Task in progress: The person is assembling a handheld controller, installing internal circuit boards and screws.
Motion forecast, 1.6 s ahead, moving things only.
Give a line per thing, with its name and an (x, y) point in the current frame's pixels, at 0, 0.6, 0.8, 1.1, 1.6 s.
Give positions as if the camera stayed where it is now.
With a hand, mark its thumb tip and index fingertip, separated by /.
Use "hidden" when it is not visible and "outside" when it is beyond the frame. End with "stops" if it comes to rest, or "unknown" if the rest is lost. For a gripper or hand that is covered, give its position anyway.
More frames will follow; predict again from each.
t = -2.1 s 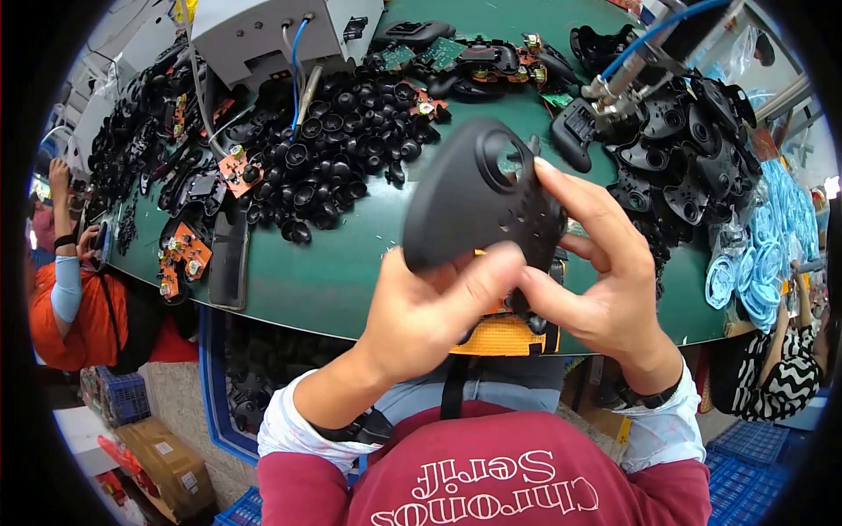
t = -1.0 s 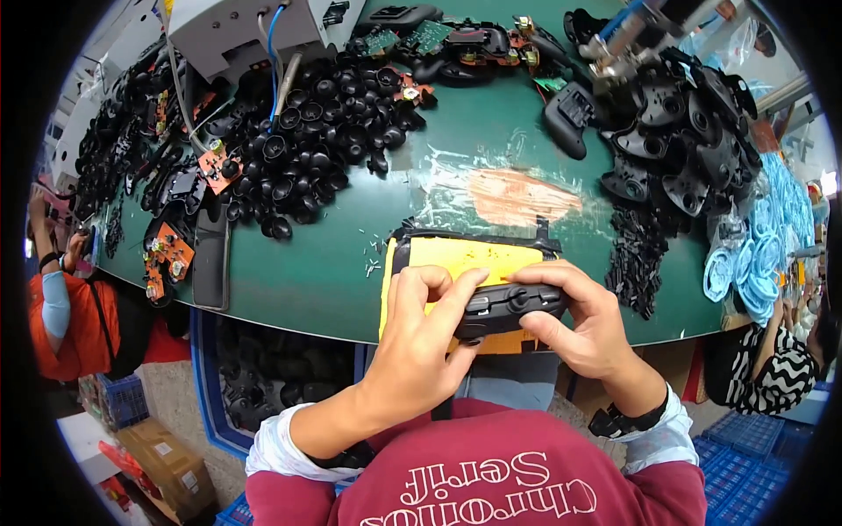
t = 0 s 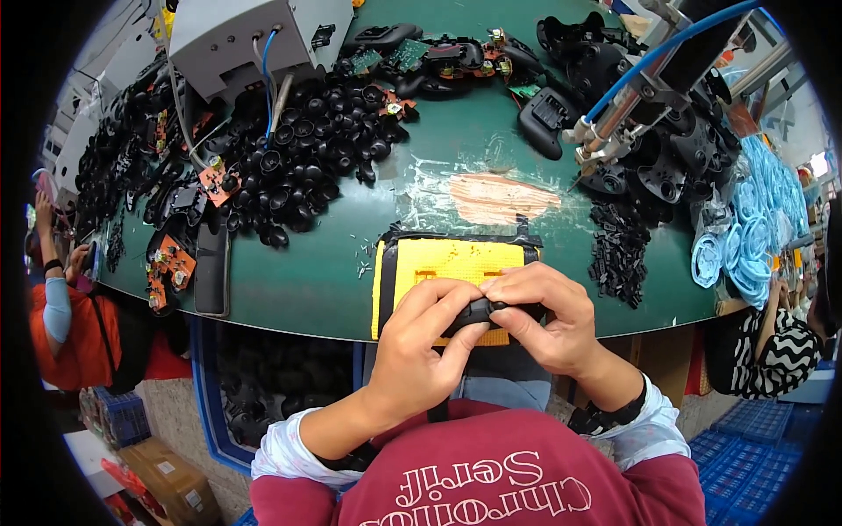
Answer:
black controller body with battery bay: (484, 317) (476, 272) (472, 289) (471, 290) (467, 295)
left hand: (478, 327)/(477, 292) (463, 321)/(425, 240) (440, 330)/(439, 286) (443, 327)/(436, 287) (442, 370)/(442, 329)
right hand: (492, 321)/(493, 294) (496, 318)/(490, 255) (500, 318)/(487, 269) (502, 316)/(502, 280) (634, 246)/(648, 208)

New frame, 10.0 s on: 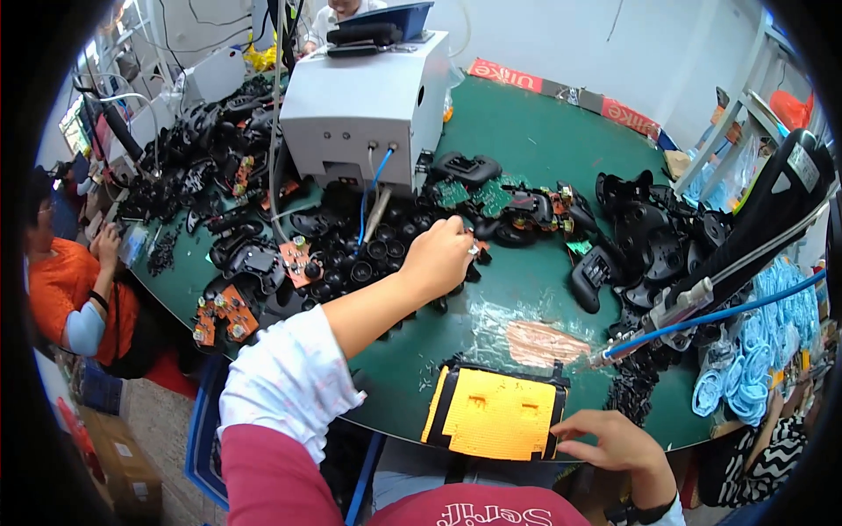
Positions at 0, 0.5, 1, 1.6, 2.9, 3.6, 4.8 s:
orange circuit board: (533, 195) (508, 156) (539, 275) (488, 377) (479, 407) (484, 410) (509, 401)
black controller back shell: (526, 210) (520, 196) (521, 355) (506, 433) stops
small black plastic insert: hidden hidden hidden hidden hidden (610, 421) (532, 417)
left hand: (470, 259)/(469, 247) (498, 164)/(499, 151) (527, 292)/(555, 238) (485, 389)/(497, 334) (479, 377)/(482, 383) (480, 381)/(486, 380) (517, 421)/(510, 381)
right hand: (562, 449)/(558, 432) (574, 446)/(571, 431) (545, 403)/(578, 335) (519, 436)/(531, 397) (622, 414)/(627, 413) (605, 422)/(611, 423) (538, 416)/(541, 411)

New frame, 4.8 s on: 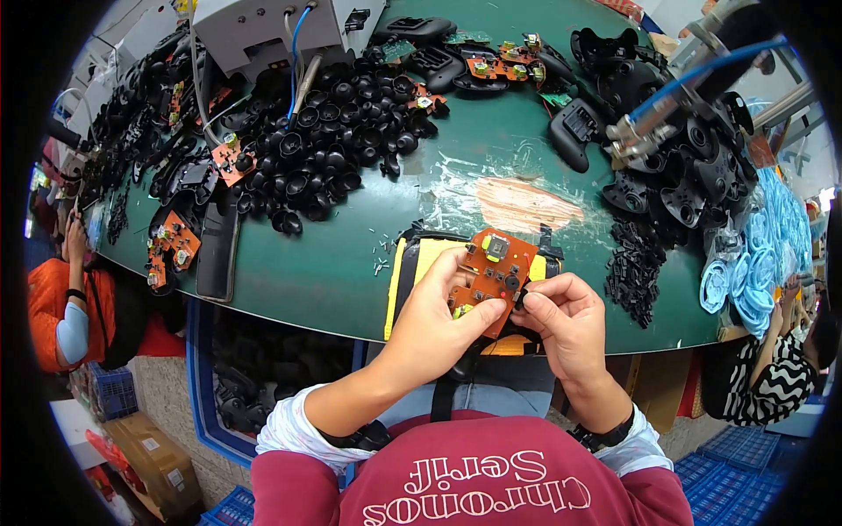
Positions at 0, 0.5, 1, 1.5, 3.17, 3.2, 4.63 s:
orange circuit board: (492, 280) (501, 281) (503, 285) (514, 289) (498, 306) (498, 306) (495, 297)
black controller back shell: (480, 335) (480, 335) (480, 335) (480, 335) (498, 305) stops
left hand: (503, 304)/(490, 253) (503, 301)/(504, 253) (486, 313)/(499, 268) (457, 244)/(467, 243) (473, 358)/(474, 331) (473, 360)/(474, 330) (335, 243)/(328, 222)
right hand: (529, 296)/(532, 291) (516, 322)/(549, 253) (511, 325)/(516, 249) (546, 276)/(547, 241) (531, 305)/(539, 279) (531, 305)/(539, 279) (476, 222)/(465, 194)

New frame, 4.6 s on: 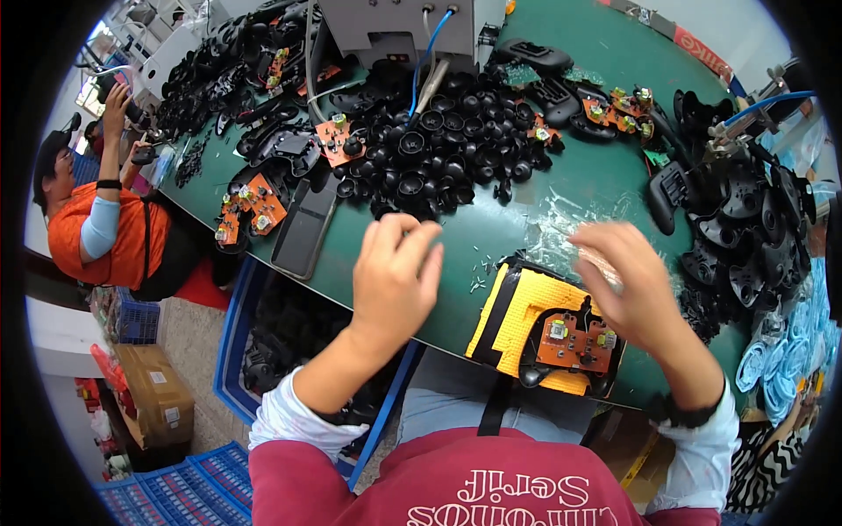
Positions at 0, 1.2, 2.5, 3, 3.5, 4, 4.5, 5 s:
black thumbstick cap: hidden hidden (533, 310) (553, 320) stops
left hand: (441, 250)/(441, 229) (477, 243)/(482, 223) (526, 325)/(533, 297) (547, 335)/(558, 310) (547, 337)/(559, 311) stops
right hand: (580, 266)/(578, 238) (647, 336)/(650, 321) (607, 344)/(618, 331) (607, 345)/(616, 334) (607, 349)/(616, 337) (621, 343)/(630, 327) (607, 344)/(615, 330) (608, 346)/(612, 332)

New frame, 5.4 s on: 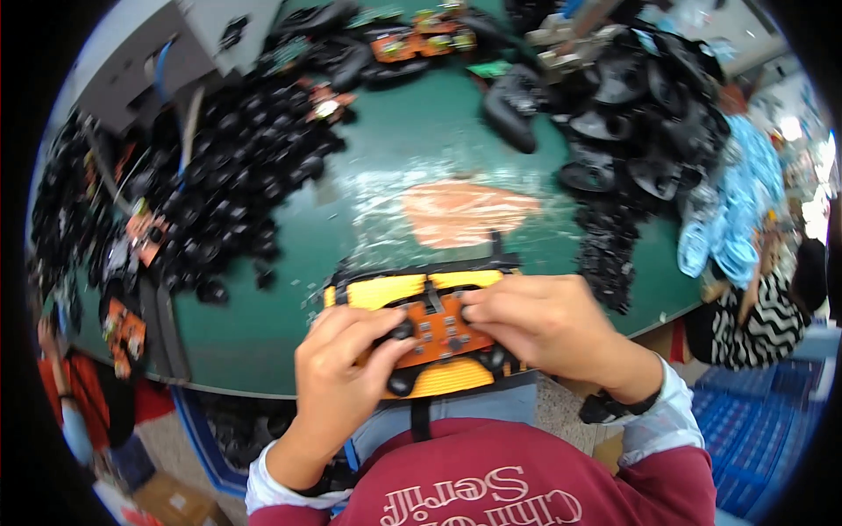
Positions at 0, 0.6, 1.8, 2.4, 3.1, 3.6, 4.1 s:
black controller back shell: (439, 338) (439, 338) hidden hidden (468, 402) (422, 328) (421, 364)
black thumbstick cap: (401, 327) (396, 336) (396, 336) (396, 336) (397, 365) (397, 384) hidden
black thumbstick cap: (468, 313) (469, 314) hidden hidden hidden (454, 379) hidden
black controller front shell: (588, 175) (615, 159) (430, 344) (431, 340) (464, 410) (422, 375) (419, 400)
left hand: (399, 345)/(396, 316) (363, 344)/(355, 314) (423, 364)/(386, 295) (421, 360)/(392, 291) (460, 396)/(452, 370) (433, 399)/(377, 326) (393, 398)/(374, 371)
right hand: (480, 326)/(475, 315) (620, 174)/(617, 156) (477, 356)/(451, 304) (471, 358)/(452, 302) (470, 395)/(469, 368) (466, 370)/(444, 316) (462, 377)/(457, 348)

